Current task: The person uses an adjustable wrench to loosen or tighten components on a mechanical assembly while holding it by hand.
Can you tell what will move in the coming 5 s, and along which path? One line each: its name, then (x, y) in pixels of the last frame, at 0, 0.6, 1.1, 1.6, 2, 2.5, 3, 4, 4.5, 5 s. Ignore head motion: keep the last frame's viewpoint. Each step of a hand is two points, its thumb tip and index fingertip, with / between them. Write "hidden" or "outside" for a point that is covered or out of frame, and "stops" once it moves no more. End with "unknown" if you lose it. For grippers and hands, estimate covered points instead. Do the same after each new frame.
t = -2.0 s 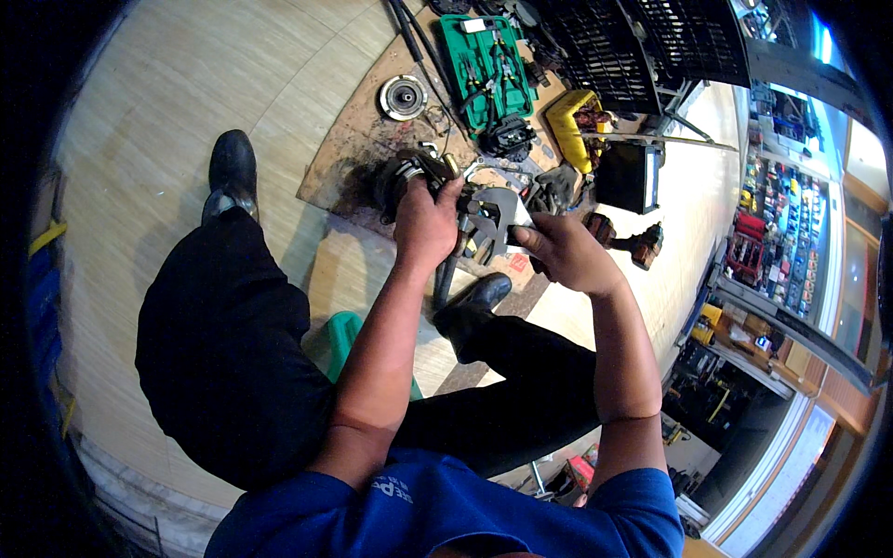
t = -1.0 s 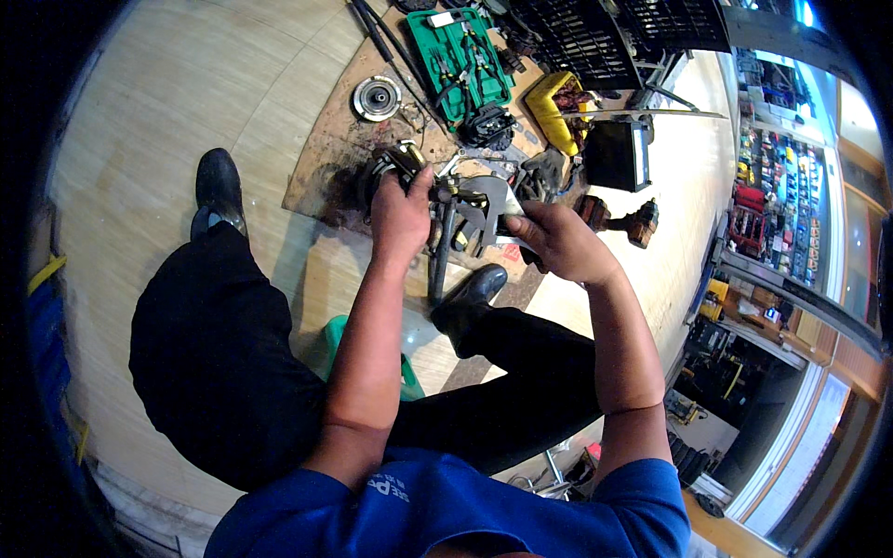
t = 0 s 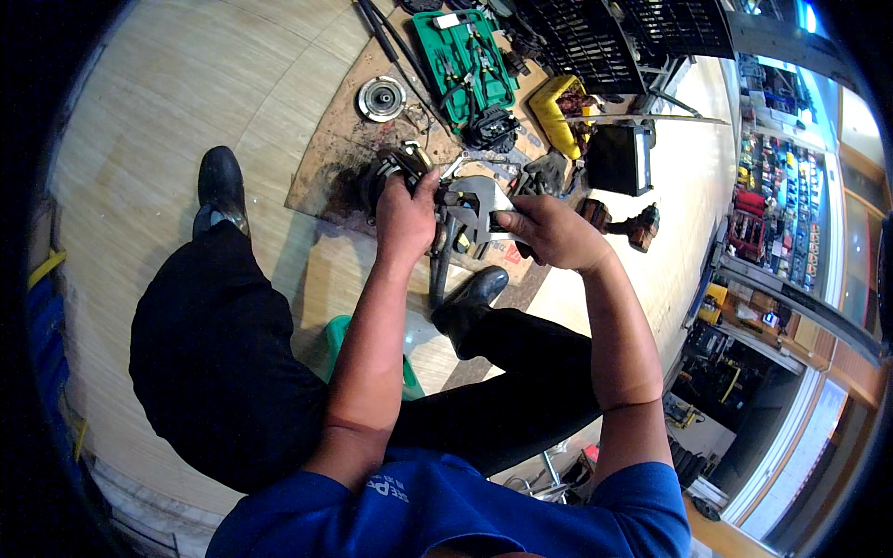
large silver adjustable wrench: (505, 215) (505, 226) (482, 317) (549, 236) (518, 224) (505, 216) (505, 217) (522, 238) (507, 220) (505, 216)
right hand: (498, 218)/(510, 233) (495, 229)/(508, 245) (474, 262)/(460, 275) (536, 240)/(544, 250) (510, 228)/(521, 239) (497, 218)/(510, 224) (493, 221)/(508, 227) (513, 239)/(514, 249) (500, 221)/(513, 229) (496, 218)/(510, 224)

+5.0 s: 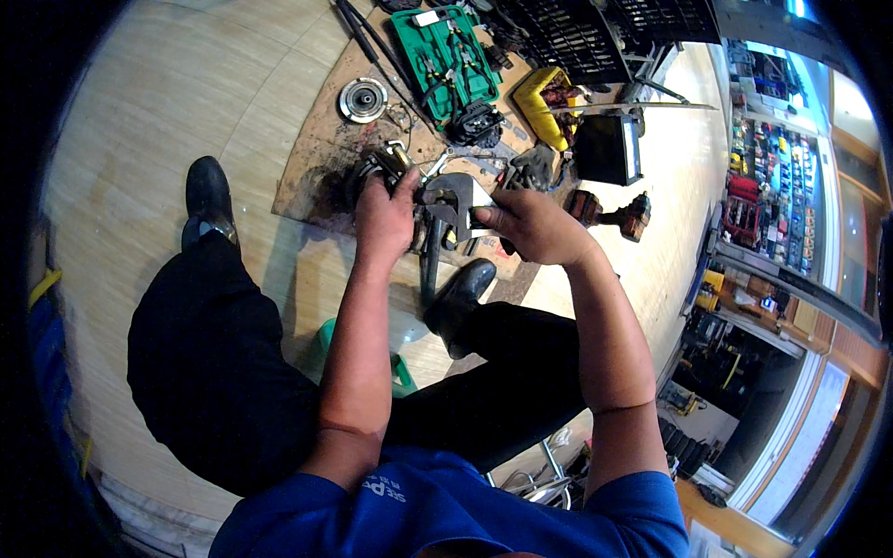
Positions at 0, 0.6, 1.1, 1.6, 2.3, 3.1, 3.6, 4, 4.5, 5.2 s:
large silver adjustable wrench: (487, 212) (459, 319) (510, 230) (490, 215) (486, 213) (460, 312) (503, 225) (493, 217) stops
right hand: (477, 215)/(493, 221) (446, 255)/(438, 274) (498, 224)/(502, 240) (480, 216)/(493, 226) (476, 213)/(493, 224) (443, 260)/(435, 270) (492, 225)/(503, 242) (480, 220)/(493, 234) stops

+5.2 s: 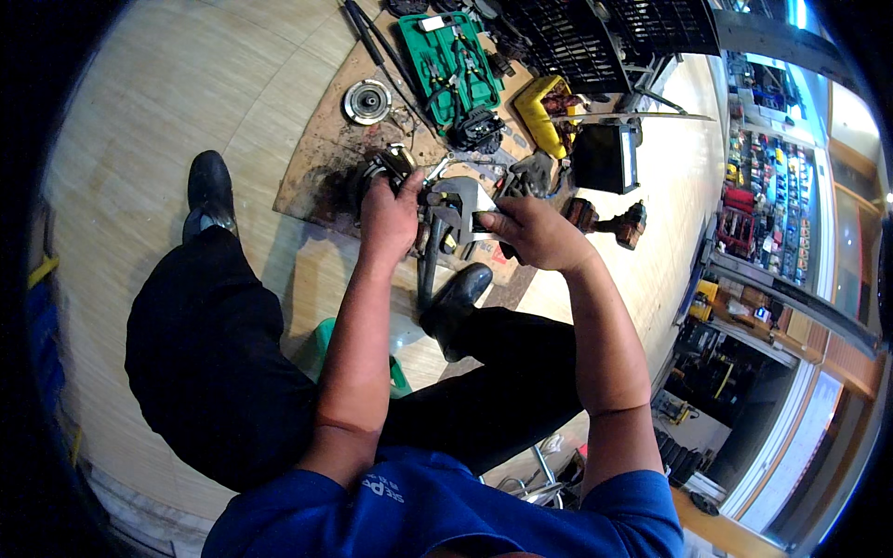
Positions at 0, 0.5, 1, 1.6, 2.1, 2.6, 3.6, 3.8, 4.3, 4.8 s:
large silver adjustable wrench: (491, 218) (491, 217) (487, 286) (513, 245) (500, 228) (495, 221) (508, 240) (500, 229) (493, 222) (490, 217)
right hand: (481, 219)/(496, 230) (481, 217)/(496, 232) (464, 249)/(460, 263) (499, 222)/(494, 243) (485, 224)/(497, 241) (482, 220)/(496, 239) (493, 225)/(492, 242) (491, 229)/(501, 247) (482, 222)/(496, 239) (481, 218)/(493, 230)

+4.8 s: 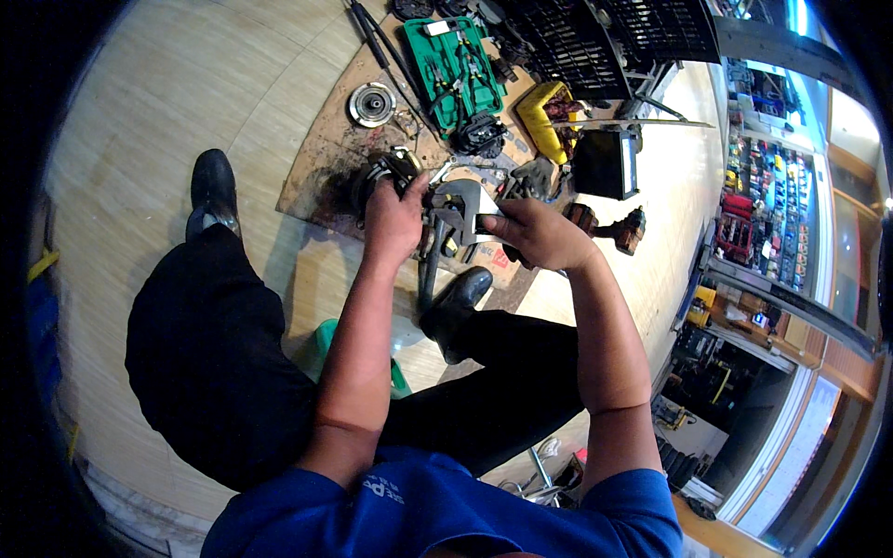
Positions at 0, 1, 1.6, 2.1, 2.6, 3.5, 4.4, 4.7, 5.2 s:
large silver adjustable wrench: (493, 220) (496, 285) (500, 231) (494, 226) (494, 224) (464, 316) (498, 226) (494, 223) (497, 286)
right hand: (484, 222)/(496, 234) (489, 248)/(473, 255) (491, 230)/(497, 242) (487, 228)/(495, 241) (484, 225)/(495, 237) (451, 258)/(443, 271) (488, 224)/(498, 239) (486, 221)/(498, 238) (477, 249)/(471, 266)

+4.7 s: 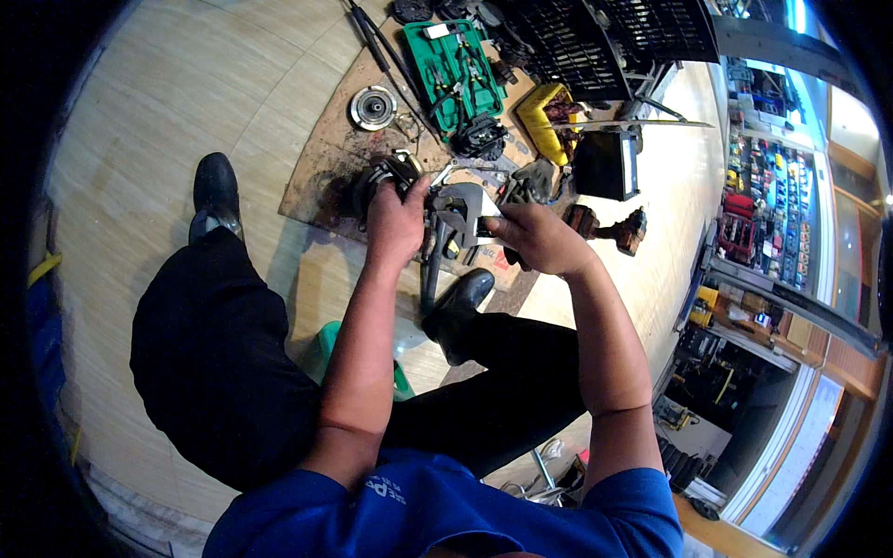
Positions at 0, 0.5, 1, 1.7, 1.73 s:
large silver adjustable wrench: (495, 225) (498, 287) (498, 301) (497, 226) (497, 224)
right hand: (487, 223)/(499, 240) (478, 251)/(472, 267) (491, 257)/(474, 262) (490, 227)/(505, 242) (490, 226)/(506, 241)

